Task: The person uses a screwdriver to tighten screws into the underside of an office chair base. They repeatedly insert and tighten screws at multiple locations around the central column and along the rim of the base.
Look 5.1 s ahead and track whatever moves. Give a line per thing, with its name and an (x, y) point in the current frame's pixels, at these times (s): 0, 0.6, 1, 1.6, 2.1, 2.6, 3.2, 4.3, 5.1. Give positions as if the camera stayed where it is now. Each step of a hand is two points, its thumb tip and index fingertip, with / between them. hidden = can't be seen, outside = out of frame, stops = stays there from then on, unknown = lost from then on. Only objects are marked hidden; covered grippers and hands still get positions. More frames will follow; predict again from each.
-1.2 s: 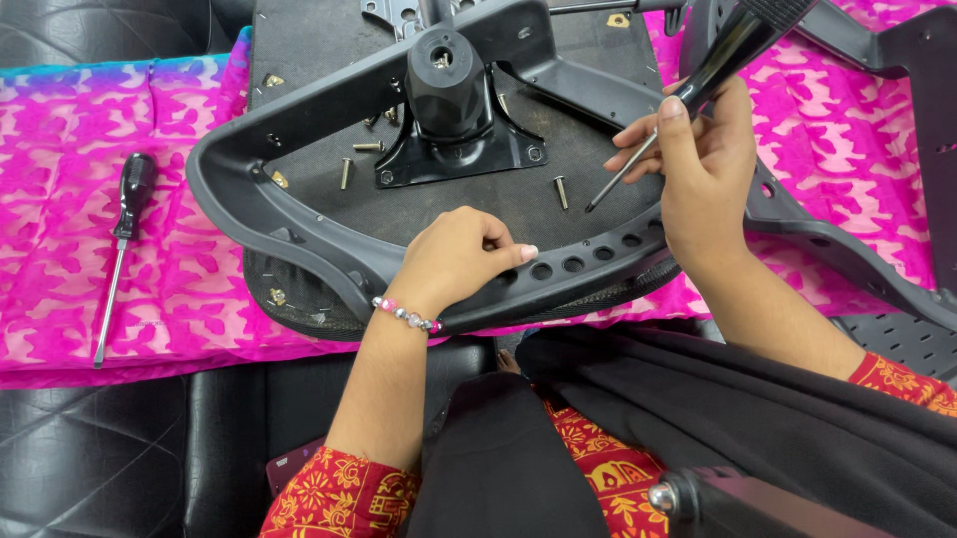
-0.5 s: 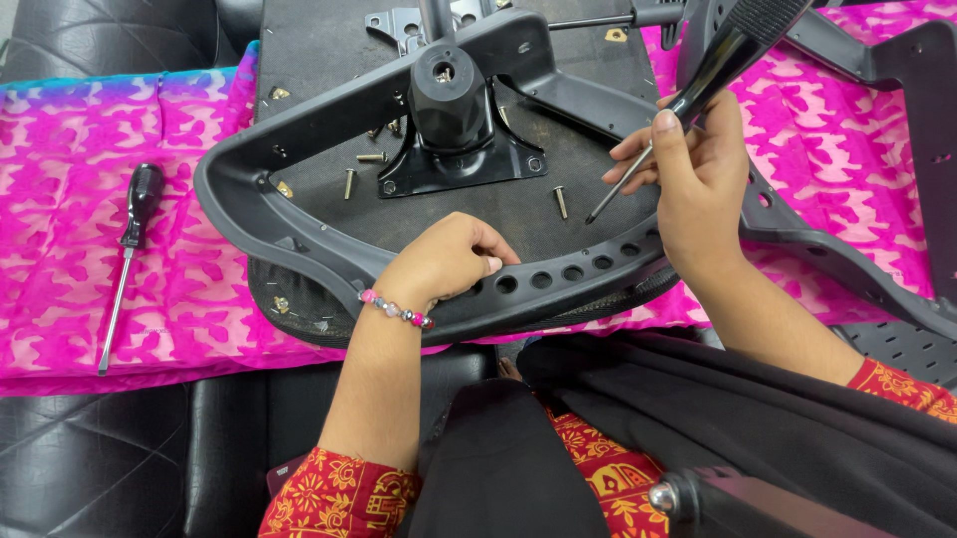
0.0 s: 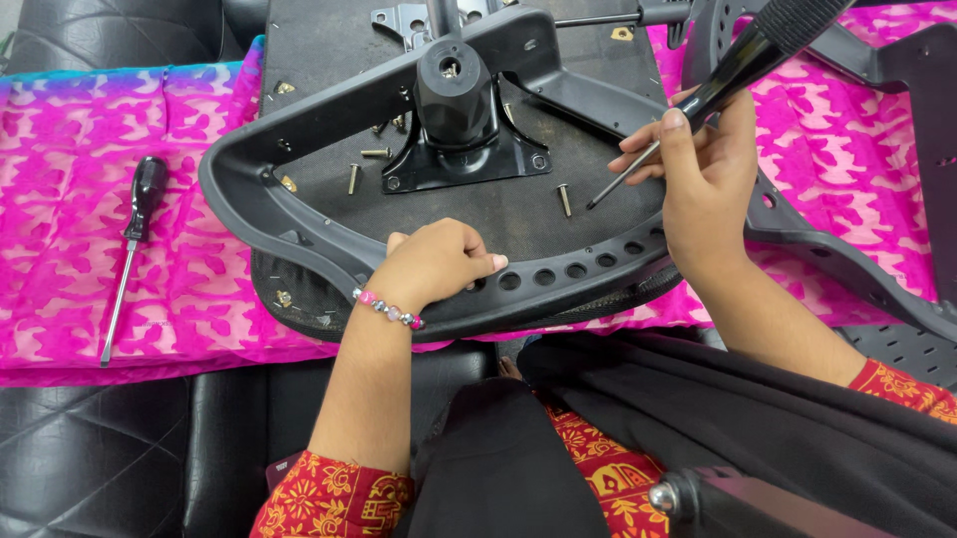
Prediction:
large black ribbed-handle screwdriver: (706, 99) (702, 96) (700, 100) (697, 101) (700, 113) (683, 112) (675, 111) (535, 164) (548, 172)
left hand: (502, 265)/(476, 282) (555, 251)/(529, 262) (575, 250)/(552, 261) (558, 270)/(563, 250) (506, 265)/(505, 266) (458, 259)/(464, 266) (448, 275)/(450, 262) (450, 265)/(446, 269) (448, 267)/(427, 266)
right hand: (674, 112)/(680, 100) (674, 111)/(679, 102) (673, 113)/(677, 104) (670, 116)/(675, 103) (653, 123)/(675, 107) (635, 133)/(661, 106) (626, 134)/(652, 105) (492, 209)/(501, 168) (504, 210)/(511, 173)

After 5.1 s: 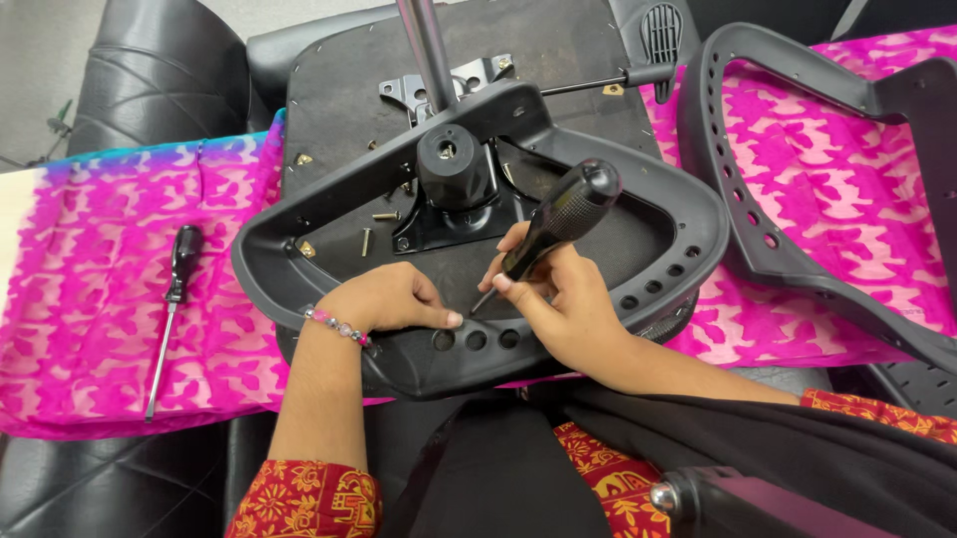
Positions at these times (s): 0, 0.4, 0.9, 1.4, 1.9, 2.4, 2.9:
large black ribbed-handle screwdriver: (537, 244) (547, 237) (551, 232) (521, 246) (472, 250) (473, 252) (457, 270)
left hand: (452, 325)/(433, 323) (457, 327)/(439, 326) (460, 328)/(444, 326) (462, 328)/(446, 327) (466, 328)/(433, 324) (454, 330)/(460, 319) (462, 339)/(451, 321)
right hand: (499, 280)/(503, 246) (511, 269)/(515, 237) (512, 265)/(518, 232) (485, 281)/(489, 246) (455, 297)/(460, 240) (455, 296)/(463, 240) (446, 310)/(448, 259)

